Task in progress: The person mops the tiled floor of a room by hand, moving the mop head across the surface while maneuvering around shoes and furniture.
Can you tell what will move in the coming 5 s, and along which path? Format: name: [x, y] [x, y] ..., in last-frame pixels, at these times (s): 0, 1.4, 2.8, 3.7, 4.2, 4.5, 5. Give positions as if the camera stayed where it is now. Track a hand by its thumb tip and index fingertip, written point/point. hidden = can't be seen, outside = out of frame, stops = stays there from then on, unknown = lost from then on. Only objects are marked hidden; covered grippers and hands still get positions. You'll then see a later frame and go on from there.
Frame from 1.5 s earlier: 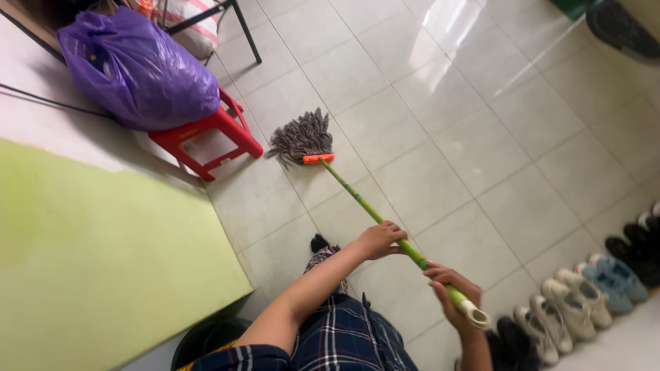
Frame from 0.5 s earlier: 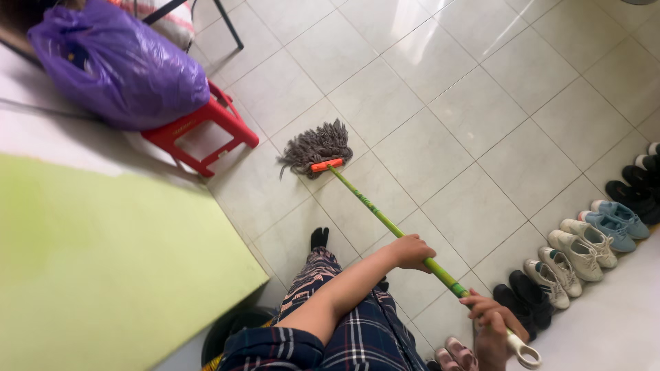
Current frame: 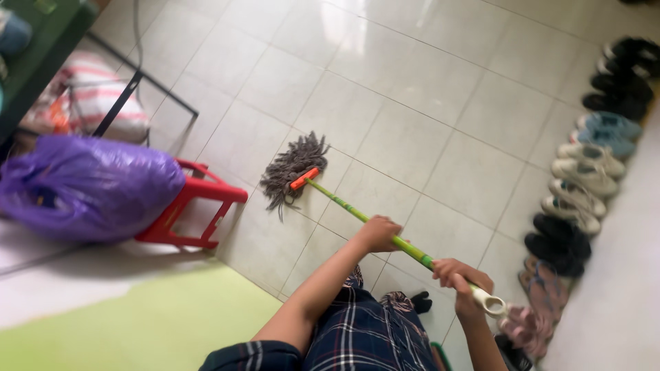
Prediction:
string mop with green handle: [356, 212] [507, 308] [521, 335] [498, 352] [498, 365] outside outside
left hand: [407, 245]/[393, 238] [550, 370]/[531, 365] [546, 361]/[535, 354] outside outside/[511, 370] outside outside
right hand: [455, 275]/[450, 286] outside outside outside outside outside outside

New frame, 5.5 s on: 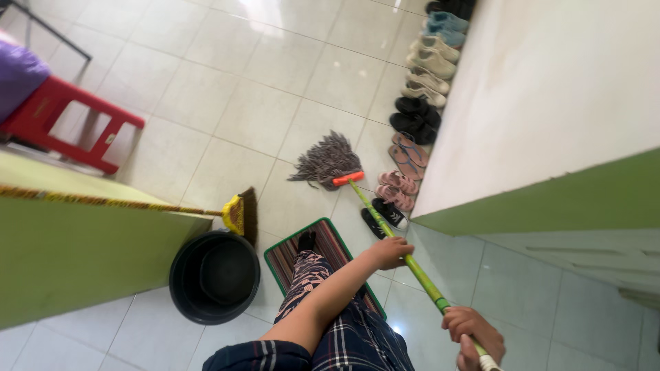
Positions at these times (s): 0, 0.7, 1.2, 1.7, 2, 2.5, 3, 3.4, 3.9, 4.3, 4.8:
string mop with green handle: [379, 220] [356, 164] [330, 106] [335, 112] [355, 150] [366, 212] [360, 188] [352, 119] [357, 73] [355, 104] [359, 178]
left hand: [406, 264]/[407, 255] [370, 204]/[374, 201] [338, 144]/[341, 145] [336, 155]/[344, 149] [354, 191]/[362, 188] [373, 257]/[380, 252] [365, 230]/[376, 225] [353, 168]/[360, 166] [352, 120]/[359, 118] [350, 153]/[359, 148] [364, 225]/[373, 218]
right hand: [464, 335]/[459, 338] [415, 260]/[411, 260] [349, 163]/[346, 169] [349, 171]/[346, 175] [370, 225]/[363, 230] [415, 344]/[404, 348] [387, 310]/[380, 310] [361, 202]/[356, 207] [361, 122]/[355, 127] [359, 166]/[353, 170] [385, 286]/[375, 290]

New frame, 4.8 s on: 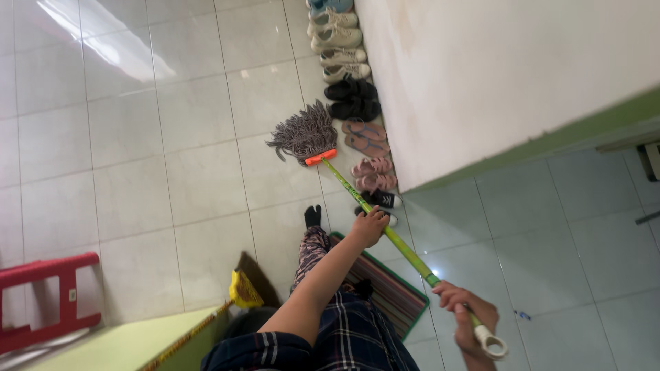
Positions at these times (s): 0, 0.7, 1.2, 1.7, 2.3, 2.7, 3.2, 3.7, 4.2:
string mop with green handle: [359, 198] [374, 241] [296, 225] [200, 227] [234, 200] [270, 192] [242, 200] [159, 220] [84, 237]
left hand: [382, 232]/[385, 219] [421, 268]/[417, 256] [342, 236]/[338, 227] [252, 228]/[245, 222] [292, 198]/[285, 192] [322, 182]/[313, 179] [299, 187]/[290, 185] [220, 207]/[217, 205] [157, 217]/[153, 216]
right hand: [457, 302]/[449, 309] [555, 341]/[543, 341] [424, 270]/[422, 272] [279, 235]/[285, 236] [323, 174]/[331, 183] [368, 139]/[373, 147] [338, 142]/[341, 148] [229, 167]/[240, 172] [123, 174]/[142, 180]

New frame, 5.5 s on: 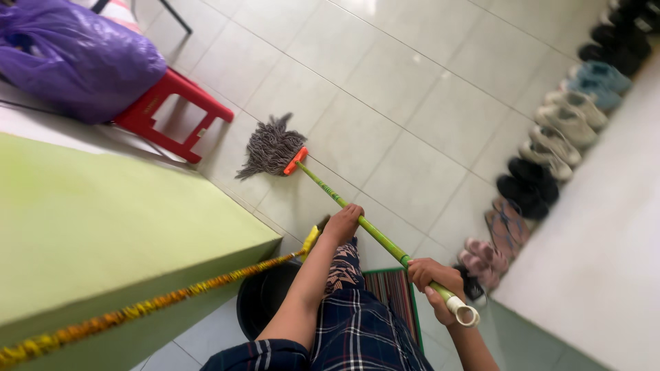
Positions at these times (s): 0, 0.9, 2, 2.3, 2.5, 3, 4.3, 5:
string mop with green handle: [336, 197] [429, 270] [412, 261] [437, 320] [451, 369] outside [469, 288] outside
left hand: [359, 219]/[360, 215] [431, 292]/[436, 290] [400, 279]/[408, 278] [420, 335]/[434, 336] outside outside [451, 311]/[463, 301] outside
right hand: [427, 294]/[428, 291] outside outside outside outside outside outside outside

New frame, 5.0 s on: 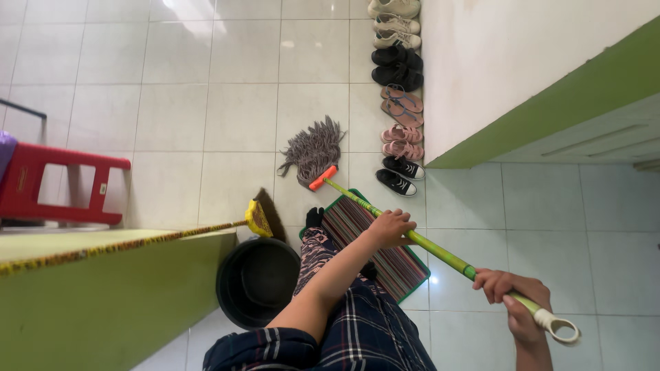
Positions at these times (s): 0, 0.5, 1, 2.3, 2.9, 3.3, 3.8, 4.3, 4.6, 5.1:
string mop with green handle: [369, 207] [365, 219] [313, 178] [342, 163] [384, 189] [371, 168] [336, 103] [323, 82] [341, 102] [373, 137]
left hand: [413, 244]/[410, 231] [407, 250]/[400, 238] [348, 208]/[349, 197] [365, 194]/[366, 187] [403, 225]/[406, 215] [388, 208]/[395, 199] [350, 160]/[356, 142] [339, 141]/[347, 127] [357, 158]/[367, 146] [393, 189]/[404, 174]
right hand: [505, 300]/[501, 302] [499, 310]/[494, 310] [405, 245]/[404, 249] [406, 247]/[403, 250] [458, 300]/[455, 301] [426, 284]/[424, 283] [361, 182]/[360, 186] [342, 147]/[339, 150] [369, 171]/[363, 175] [412, 194]/[404, 201]

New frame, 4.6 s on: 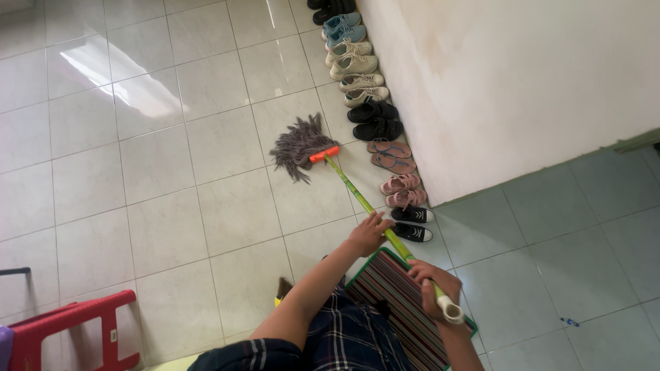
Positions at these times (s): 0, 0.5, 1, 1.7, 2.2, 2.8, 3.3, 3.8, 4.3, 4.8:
string mop with green handle: [360, 198] [409, 231] [414, 225] [300, 186] [280, 164] [275, 119] [237, 102] [199, 100] [189, 151] [165, 187]
left hand: [387, 239]/[392, 224] [437, 265]/[443, 248] [411, 242]/[415, 218] [266, 207]/[279, 194] [210, 156]/[231, 169] [182, 54]/[202, 82] [114, 25]/[136, 50] [59, 10]/[92, 33] [52, 59]/[82, 78] [15, 97]/[57, 115]
right hand: [426, 279]/[420, 282] [493, 309]/[484, 315] [432, 233]/[433, 239] [308, 196]/[312, 188] [303, 182]/[306, 178] [293, 150]/[296, 152] [267, 129]/[271, 139] [236, 130]/[238, 137] [229, 172]/[230, 178] [215, 201]/[214, 209]

